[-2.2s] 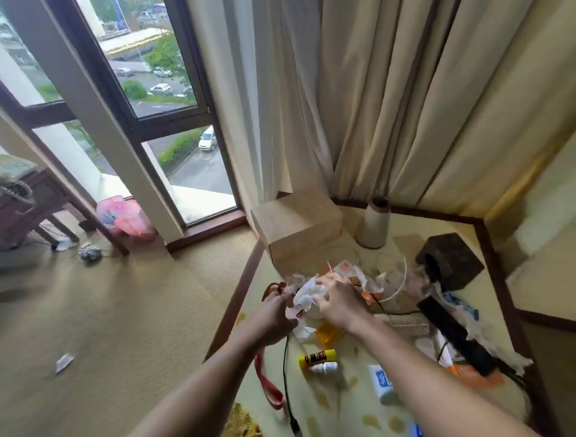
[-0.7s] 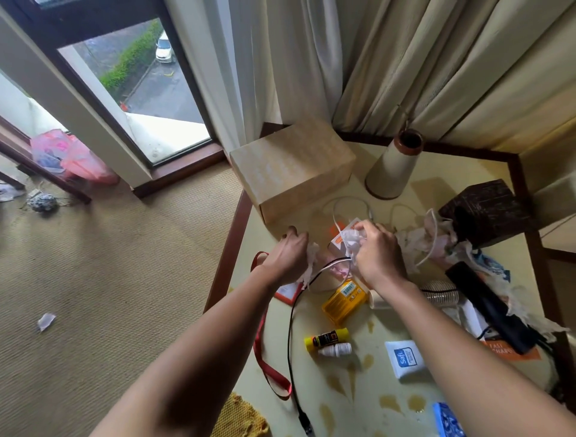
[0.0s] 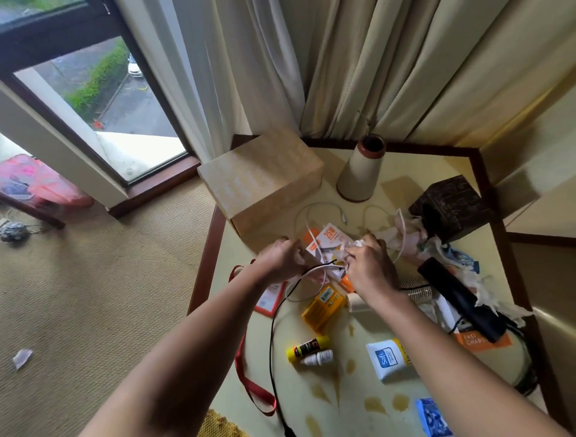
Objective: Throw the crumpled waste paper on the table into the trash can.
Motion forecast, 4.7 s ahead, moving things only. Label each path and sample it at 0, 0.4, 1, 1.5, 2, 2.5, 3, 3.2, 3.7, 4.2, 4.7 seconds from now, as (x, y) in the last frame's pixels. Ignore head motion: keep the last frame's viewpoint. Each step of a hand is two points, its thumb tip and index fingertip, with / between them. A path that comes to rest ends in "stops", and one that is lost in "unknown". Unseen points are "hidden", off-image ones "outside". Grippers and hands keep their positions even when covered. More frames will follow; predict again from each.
crumpled white tissue: (301, 257) (300, 255) (354, 220) (366, 207) (381, 190) outside outside outside outside stops
crumpled white tissue wad: (349, 250) (358, 251) (376, 237) (377, 237) (420, 224) outside outside outside outside outside outside
left hand: (313, 268)/(302, 252) (306, 262)/(304, 258) (355, 225)/(354, 218) (349, 230)/(346, 228) (364, 180)/(369, 177) outside outside outside outside outside outside
right hand: (351, 257)/(347, 247) (364, 250)/(354, 247) (377, 247)/(371, 236) (382, 244)/(379, 240) (417, 220)/(418, 211) outside outside outside outside outside outside

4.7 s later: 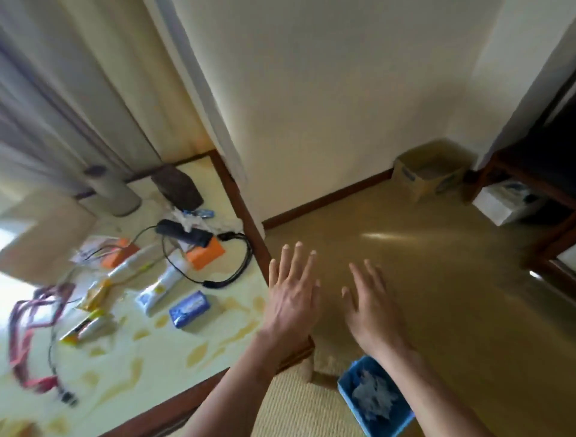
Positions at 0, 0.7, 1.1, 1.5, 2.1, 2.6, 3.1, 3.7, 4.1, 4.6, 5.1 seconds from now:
crumpled pinkish-white tissue: (183, 219) (183, 219) (183, 219) (165, 218) (177, 226) (171, 223) (180, 228) (133, 199) (149, 262) (156, 252) (122, 220)
crumpled tissue with blue wrapper: (214, 223) (214, 223) (208, 223) (208, 222) (179, 218) (177, 212) (196, 210) (185, 205) (179, 236) (174, 239) (181, 222)
left hand: (316, 279)/(313, 246) (160, 231)/(163, 217) (182, 219)/(179, 209) (157, 211)/(167, 209) (160, 218)/(157, 215) (144, 219)/(150, 216) (170, 227)/(164, 222) (120, 201)/(117, 201) (148, 254)/(143, 265) (146, 255)/(146, 255) (114, 222)/(117, 226)
right hand: (346, 288)/(353, 262) (193, 244)/(192, 230) (208, 228)/(203, 220) (207, 212)/(201, 212) (159, 209)/(181, 213) (169, 207)/(176, 211) (194, 205)/(192, 203) (189, 196)/(185, 193) (184, 230)/(177, 224) (183, 229)/(173, 225) (191, 216)/(191, 207)

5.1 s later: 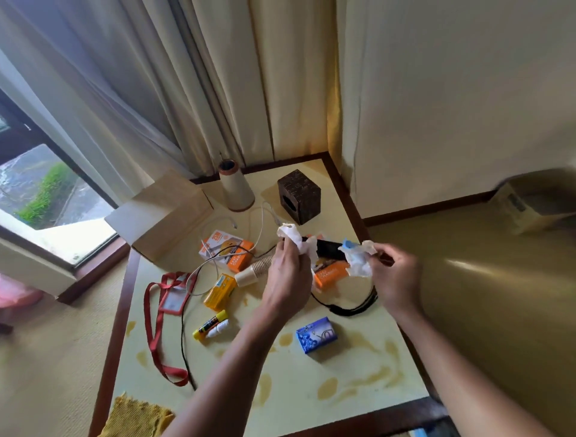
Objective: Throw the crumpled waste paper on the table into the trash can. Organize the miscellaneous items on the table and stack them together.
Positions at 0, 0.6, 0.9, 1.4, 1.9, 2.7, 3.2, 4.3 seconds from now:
crumpled pinkish-white tissue: (297, 241) (546, 413) outside outside outside hidden hidden hidden
crumpled tissue with blue wrapper: (357, 257) outside outside outside outside hidden hidden hidden
blue soap box: (316, 335) (316, 335) (316, 335) (316, 335) (316, 335) (316, 335) (310, 339) (274, 298)
white cream tube: (290, 298) (290, 298) (290, 298) (290, 298) (290, 298) (290, 298) (290, 298) (268, 307)
left hand: (304, 250)/(305, 254) outside outside outside outside/(504, 430) (281, 357)/(283, 338) (219, 331)/(222, 309) (255, 308)/(249, 294)
right hand: (370, 254)/(369, 242) outside outside outside outside (353, 351)/(338, 335) (312, 351)/(304, 329) (289, 305)/(279, 289)

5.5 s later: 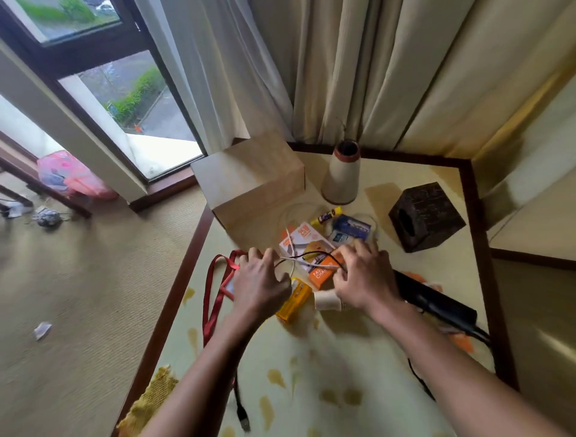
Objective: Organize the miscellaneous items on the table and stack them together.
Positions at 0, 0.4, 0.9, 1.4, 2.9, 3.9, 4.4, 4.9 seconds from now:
yellow soap box: (294, 300) (300, 296) (294, 263) (322, 200) (321, 211) stops
stack of paper cups: (331, 300) (339, 296) (352, 231) (342, 208) (367, 235) stops
orange and white charger box: (312, 254) (312, 254) (312, 254) (312, 254) (301, 253) (298, 236) stops
orange and white charger box: (450, 332) (450, 332) (450, 332) (450, 332) (450, 332) (450, 332) (450, 332) (433, 311)
red lanyard with badge holder: (225, 281) (225, 281) (225, 281) (225, 281) (271, 210) (317, 202) (284, 207) (284, 207)
black remote control: (434, 302) (434, 302) (434, 302) (434, 302) (434, 302) (434, 302) (423, 297) (434, 277)
coiled black cable: (491, 347) (491, 347) (491, 347) (491, 347) (491, 347) (491, 347) (491, 347) (448, 382)
thin black USB cable: (301, 256) (301, 256) (301, 256) (301, 256) (277, 201) (316, 179) (325, 190) (325, 190)
left hand: (292, 272)/(278, 258) (310, 314)/(284, 290) (295, 262)/(285, 270) (317, 203)/(309, 194) (278, 220)/(262, 209) (328, 203)/(315, 182) (438, 332)/(410, 332) (427, 299)/(409, 300)
right hand: (340, 272)/(341, 256) (349, 314)/(331, 279) (337, 234)/(360, 213) (336, 217)/(352, 206) (298, 248)/(308, 231) (380, 254)/(380, 240) (443, 317)/(446, 295) (454, 301)/(458, 295)

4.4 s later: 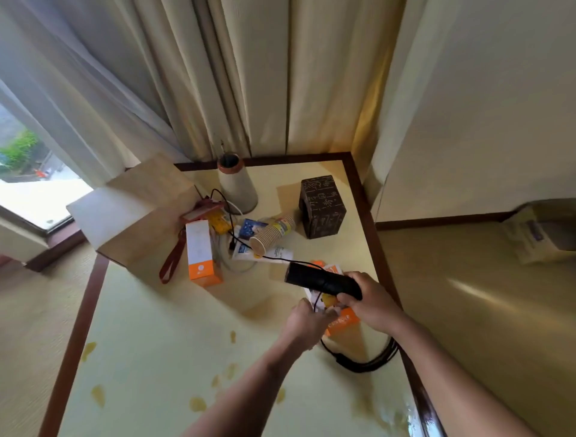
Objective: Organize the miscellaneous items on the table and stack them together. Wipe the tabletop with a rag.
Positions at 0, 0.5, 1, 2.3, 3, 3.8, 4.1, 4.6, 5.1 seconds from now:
orange and white charger box: (333, 305) (331, 291) (262, 194) (272, 196) stops
black remote control: (324, 281) (324, 261) (314, 196) (301, 222) stops
coiled black cable: (367, 359) (368, 353) (269, 281) (244, 281) (250, 288) stops
yellow rag: outside outside outside outside outside (87, 362) (91, 371) outside (135, 358)
left hand: (337, 309)/(318, 316) (321, 282)/(309, 288) (260, 186)/(242, 182) (207, 288)/(216, 277) (30, 436)/(46, 415) outside/(35, 403) outside/(36, 404) outside/(51, 403) outside/(85, 409)
right hand: (340, 294)/(342, 274) (341, 277)/(346, 272) (335, 207)/(335, 200) (249, 296)/(242, 281) outside (74, 374)/(97, 334) (79, 385)/(102, 345) outside/(105, 407) (118, 366)/(143, 328)

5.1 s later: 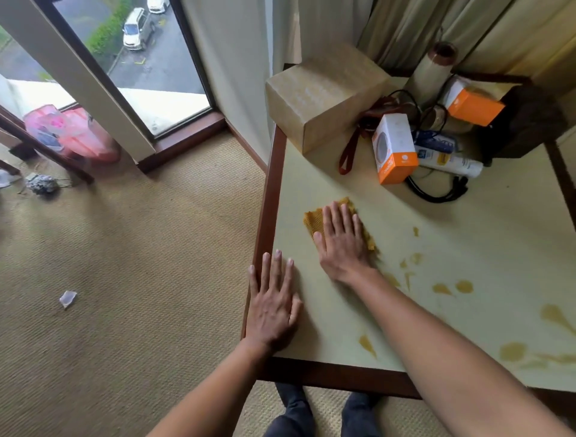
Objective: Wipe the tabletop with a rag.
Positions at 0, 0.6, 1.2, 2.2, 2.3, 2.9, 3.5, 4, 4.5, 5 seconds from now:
yellow rag: (337, 228) (406, 239) (365, 272) (448, 330) (424, 346) (505, 313) (475, 249) (509, 255) outside outside
left hand: (294, 299)/(286, 263) (316, 304)/(301, 270) (307, 306)/(302, 270) (311, 302)/(302, 269) (312, 301)/(301, 269) (415, 311)/(400, 275) (407, 315)/(394, 278) (406, 314)/(392, 278) (409, 311)/(393, 278) (417, 314)/(405, 282)
right hand: (318, 233)/(329, 208) (379, 245)/(392, 222) (332, 293)/(339, 257) (409, 322)/(431, 296) (382, 336)/(402, 304) (446, 310)/(457, 278) (419, 258)/(422, 227) (450, 259)/(462, 234) (523, 312)/(542, 288) outside

